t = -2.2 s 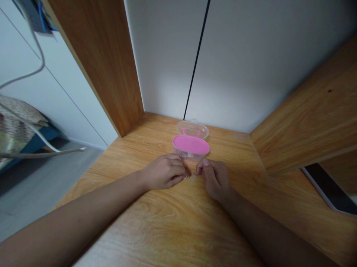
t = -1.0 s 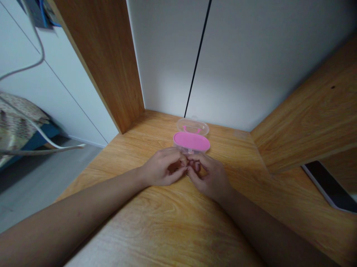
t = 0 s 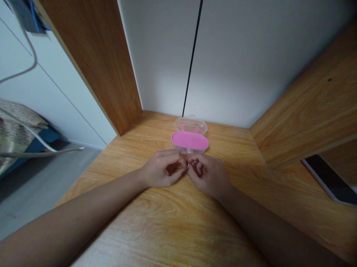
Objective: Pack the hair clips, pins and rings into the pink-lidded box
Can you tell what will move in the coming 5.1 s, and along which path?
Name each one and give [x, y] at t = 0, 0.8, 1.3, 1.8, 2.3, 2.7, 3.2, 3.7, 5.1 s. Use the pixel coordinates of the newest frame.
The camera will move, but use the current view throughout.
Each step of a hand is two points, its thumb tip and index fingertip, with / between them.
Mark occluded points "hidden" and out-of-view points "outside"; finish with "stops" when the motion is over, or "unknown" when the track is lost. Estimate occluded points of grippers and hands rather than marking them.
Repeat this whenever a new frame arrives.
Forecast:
left hand: [184, 171]/[185, 171] [176, 168]/[181, 168] [173, 167]/[179, 166] [175, 168]/[184, 166] [179, 169]/[183, 170] [181, 167]/[179, 168] [177, 168]/[174, 168] [179, 169]/[178, 169] [170, 170]/[171, 171]
right hand: [190, 167]/[189, 165] [188, 166]/[192, 173] [187, 166]/[190, 172] [194, 165]/[189, 168] [193, 165]/[193, 164] [191, 163]/[192, 165] [196, 165]/[194, 167] [195, 165]/[190, 169] [197, 163]/[190, 166]

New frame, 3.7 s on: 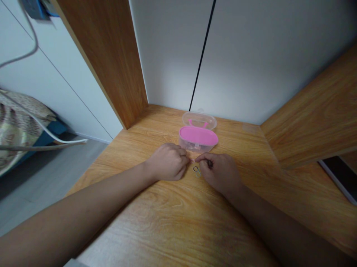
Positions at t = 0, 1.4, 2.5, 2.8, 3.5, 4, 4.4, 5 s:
left hand: [187, 164]/[186, 164] [178, 165]/[178, 166] [180, 167]/[182, 167] [179, 165]/[182, 166] [178, 161]/[180, 163] [176, 163]/[182, 163] [176, 167]/[178, 163] [182, 174]/[186, 175]
right hand: [203, 161]/[197, 165] [206, 159]/[198, 162] [205, 159]/[198, 162] [206, 159]/[198, 163] [204, 160]/[200, 166] [204, 161]/[200, 166] [204, 160]/[199, 165] [205, 163]/[204, 172]

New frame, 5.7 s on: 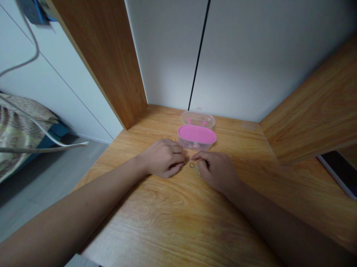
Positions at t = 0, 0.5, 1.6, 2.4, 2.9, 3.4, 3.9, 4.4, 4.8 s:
small black elastic ring: [192, 165] [192, 165] [191, 165] [189, 164] [189, 164] [190, 158] stops
left hand: [181, 165]/[184, 164] [184, 165]/[188, 160] [183, 170]/[191, 165] [182, 164]/[183, 163] [186, 166]/[182, 164] [187, 161]/[186, 161] [186, 162]/[186, 163] [188, 164]/[186, 164] [190, 165]/[190, 163]
right hand: [201, 161]/[192, 160] [201, 161]/[195, 161] [199, 158]/[200, 161] [194, 162]/[194, 163] [192, 166]/[192, 167] [195, 159]/[190, 159] [195, 158]/[191, 157] [196, 160]/[189, 160] [196, 159]/[191, 156]

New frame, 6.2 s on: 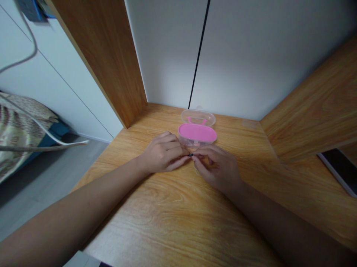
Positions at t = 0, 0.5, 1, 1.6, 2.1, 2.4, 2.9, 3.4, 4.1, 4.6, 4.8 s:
small black elastic ring: [191, 154] [191, 156] [210, 136] [210, 135] [209, 136] [210, 137] stops
small black elastic ring: [190, 154] [190, 156] [210, 136] [210, 135] [209, 137] [210, 137] [213, 138] stops
left hand: [188, 159]/[189, 154] [188, 158]/[187, 154] [186, 155]/[189, 148] [182, 149]/[187, 145] [182, 149]/[187, 144] [182, 149]/[186, 144] [182, 149]/[186, 145] [182, 149]/[186, 145] [179, 160]/[188, 158] [180, 161]/[189, 163] [186, 160]/[192, 160]
right hand: [196, 158]/[193, 154] [196, 159]/[193, 157] [213, 140]/[212, 140] [212, 136]/[211, 139] [214, 137]/[212, 138] [214, 136]/[213, 135] [219, 134]/[214, 135] [226, 134]/[214, 134] [211, 153]/[204, 154] [208, 155]/[202, 157] [207, 156]/[200, 156]

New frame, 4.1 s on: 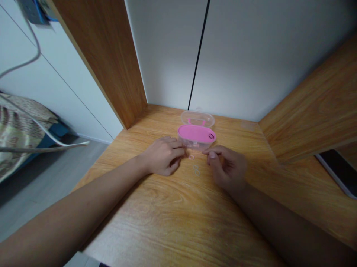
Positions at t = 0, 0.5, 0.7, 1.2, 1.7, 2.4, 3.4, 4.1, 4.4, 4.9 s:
left hand: [178, 160]/[187, 158] [179, 162]/[189, 164] [185, 161]/[192, 160] [187, 161]/[194, 159] [188, 159]/[188, 156] [186, 156]/[185, 153] [188, 156]/[184, 153] [189, 159]/[185, 156] stops
right hand: [210, 154]/[203, 155] [207, 156]/[201, 158] [206, 157]/[199, 157] [195, 160]/[192, 158] [193, 161]/[194, 162] [196, 160]/[195, 159] [197, 155]/[194, 153] [195, 158]/[193, 158] [195, 160]/[190, 156] [193, 161]/[189, 153]

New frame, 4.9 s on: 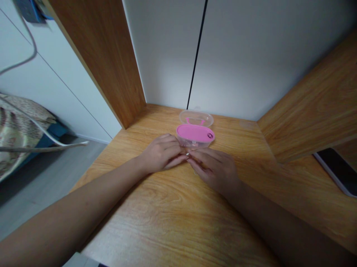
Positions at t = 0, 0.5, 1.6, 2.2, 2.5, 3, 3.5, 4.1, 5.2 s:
small cream elastic ring: [187, 154] [189, 156] [187, 157] [190, 155] [189, 156] [189, 151] [189, 154] [207, 138] [203, 138]
small cream elastic ring: [188, 154] [189, 156] [187, 157] [190, 156] [190, 156] [190, 152] [189, 155] [207, 139] [204, 139]
left hand: [187, 159]/[184, 156] [187, 160]/[187, 158] [189, 164]/[189, 161] [190, 161]/[187, 155] [189, 161]/[189, 159] [187, 153]/[188, 152] [188, 156]/[189, 155] [186, 154]/[190, 151] [185, 153]/[190, 151]
right hand: [192, 160]/[187, 152] [192, 160]/[188, 155] [192, 162]/[186, 155] [194, 160]/[192, 156] [193, 160]/[191, 156] [194, 157]/[190, 154] [192, 159]/[191, 159] [209, 139]/[209, 138] [207, 140]/[206, 140]

